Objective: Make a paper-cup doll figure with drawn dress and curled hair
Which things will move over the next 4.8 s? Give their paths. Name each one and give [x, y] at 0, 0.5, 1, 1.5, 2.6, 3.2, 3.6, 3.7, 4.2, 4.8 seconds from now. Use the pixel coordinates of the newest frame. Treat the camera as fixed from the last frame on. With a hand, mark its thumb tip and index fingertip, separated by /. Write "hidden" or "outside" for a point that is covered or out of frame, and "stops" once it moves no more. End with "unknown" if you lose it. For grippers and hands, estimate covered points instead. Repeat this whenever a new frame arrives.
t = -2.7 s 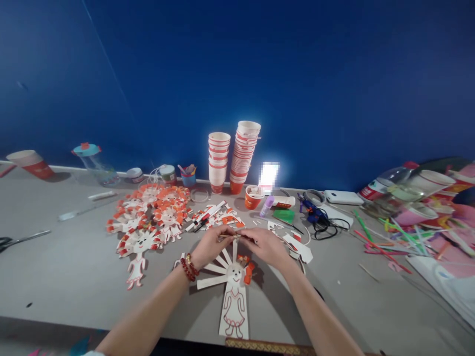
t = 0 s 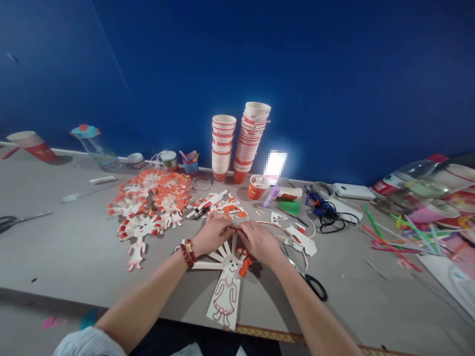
right hand: [240, 231]/[241, 234] [239, 232]/[240, 237] [239, 232]/[239, 236] [240, 233]/[239, 237] [238, 235]/[237, 239] [238, 236]/[239, 240] [238, 235]/[239, 239] [238, 236]/[240, 239] [239, 240]/[240, 241] [240, 240]/[241, 243]

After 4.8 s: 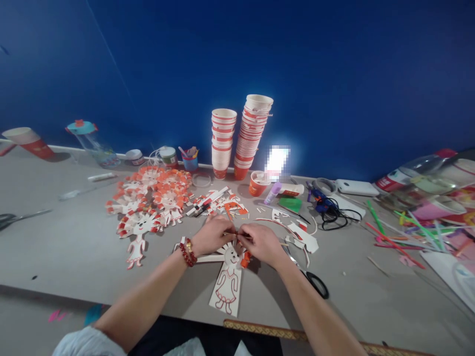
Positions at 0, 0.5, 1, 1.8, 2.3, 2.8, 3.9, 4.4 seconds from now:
paper doll cutout with drawn dress and strip hair: [229, 271] [229, 272] [228, 270] [226, 271] [228, 266] [232, 269] [230, 280] [231, 280]
thin wooden stick: [237, 234] [238, 235] [238, 237] [239, 239] [246, 237] [251, 226] [242, 230] [243, 229]
left hand: [235, 235]/[232, 238] [234, 236]/[233, 239] [235, 237]/[234, 240] [233, 239]/[234, 242] [226, 224]/[232, 216] [230, 232]/[228, 224] [239, 233]/[241, 233] [239, 230]/[241, 232]
right hand: [241, 237]/[242, 240] [239, 239]/[240, 241] [242, 241]/[241, 242] [242, 242]/[241, 244] [257, 238]/[253, 237] [263, 228]/[262, 232] [245, 233]/[242, 232] [247, 231]/[245, 234]

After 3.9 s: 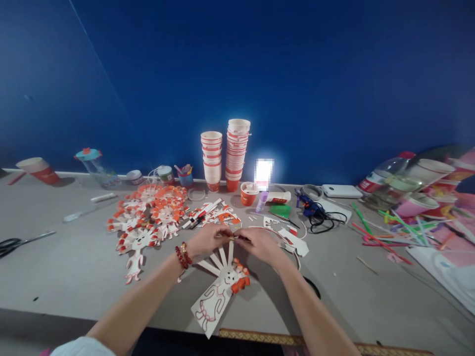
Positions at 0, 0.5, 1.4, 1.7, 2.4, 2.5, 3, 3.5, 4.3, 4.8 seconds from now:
left hand: [231, 240]/[233, 240] [230, 237]/[233, 240] [231, 232]/[225, 242] [231, 232]/[223, 242] [228, 236]/[228, 242] stops

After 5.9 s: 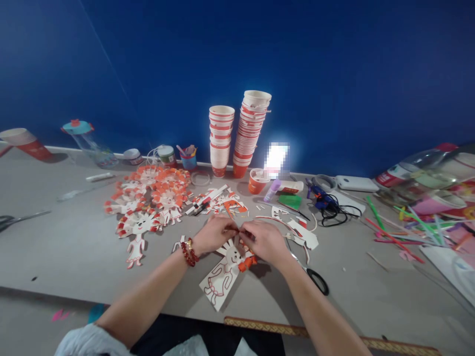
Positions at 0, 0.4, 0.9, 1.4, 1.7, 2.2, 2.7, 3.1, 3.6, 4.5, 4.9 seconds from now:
paper doll cutout with drawn dress and strip hair: [226, 267] [227, 264] [228, 265] [228, 265] [227, 264] [228, 262] [230, 259] [233, 268] [234, 279] stops
thin wooden stick: [238, 231] [239, 232] [239, 233] [240, 235] [241, 237] [242, 236] [246, 234] [266, 238] [247, 229] [244, 226] [243, 227]
left hand: [235, 231]/[237, 234] [234, 232]/[235, 234] [236, 232]/[235, 236] [234, 236]/[236, 238] [234, 236]/[237, 239] [237, 235]/[238, 237] [228, 222]/[230, 215] [228, 222]/[232, 221] [227, 227]/[241, 228] [239, 228]/[246, 214] [238, 228]/[247, 214]
right hand: [242, 233]/[244, 237] [242, 233]/[245, 238] [242, 235]/[243, 238] [243, 238]/[244, 241] [245, 240]/[245, 242] [250, 234]/[247, 236] [256, 235]/[254, 238] [277, 237]/[278, 242] [257, 229]/[255, 235] [248, 229]/[245, 230] [251, 230]/[244, 229]

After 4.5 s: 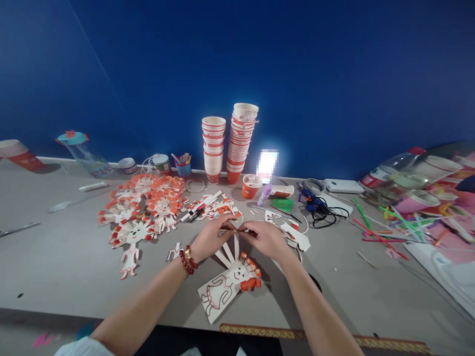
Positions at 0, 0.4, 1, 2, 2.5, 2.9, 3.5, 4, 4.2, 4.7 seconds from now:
left hand: [233, 232]/[239, 219] [232, 232]/[241, 218] [234, 232]/[235, 237] [233, 228]/[231, 234] [231, 233]/[232, 239] stops

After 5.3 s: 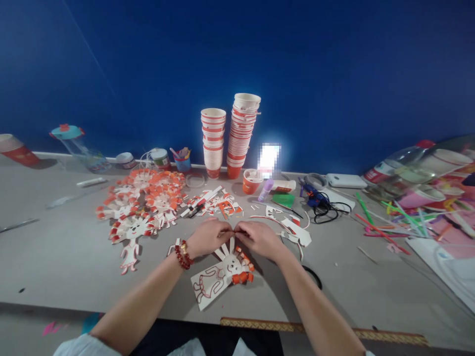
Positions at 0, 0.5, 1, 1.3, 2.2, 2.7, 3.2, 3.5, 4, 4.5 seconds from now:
paper doll cutout with drawn dress and strip hair: [222, 273] [223, 270] [223, 269] [223, 267] [221, 262] stops
thin wooden stick: [235, 232] [235, 232] [236, 234] [237, 235] [237, 234] [237, 236] [237, 237] [238, 237] [243, 240] [237, 234]
right hand: [238, 235]/[237, 237] [237, 234]/[238, 238] [238, 237]/[239, 240] [238, 237]/[240, 240] [239, 237]/[240, 241] [240, 239]/[238, 242] [239, 237]/[237, 239] [240, 234]/[235, 236] [250, 217]/[248, 220] [239, 234]/[241, 241]

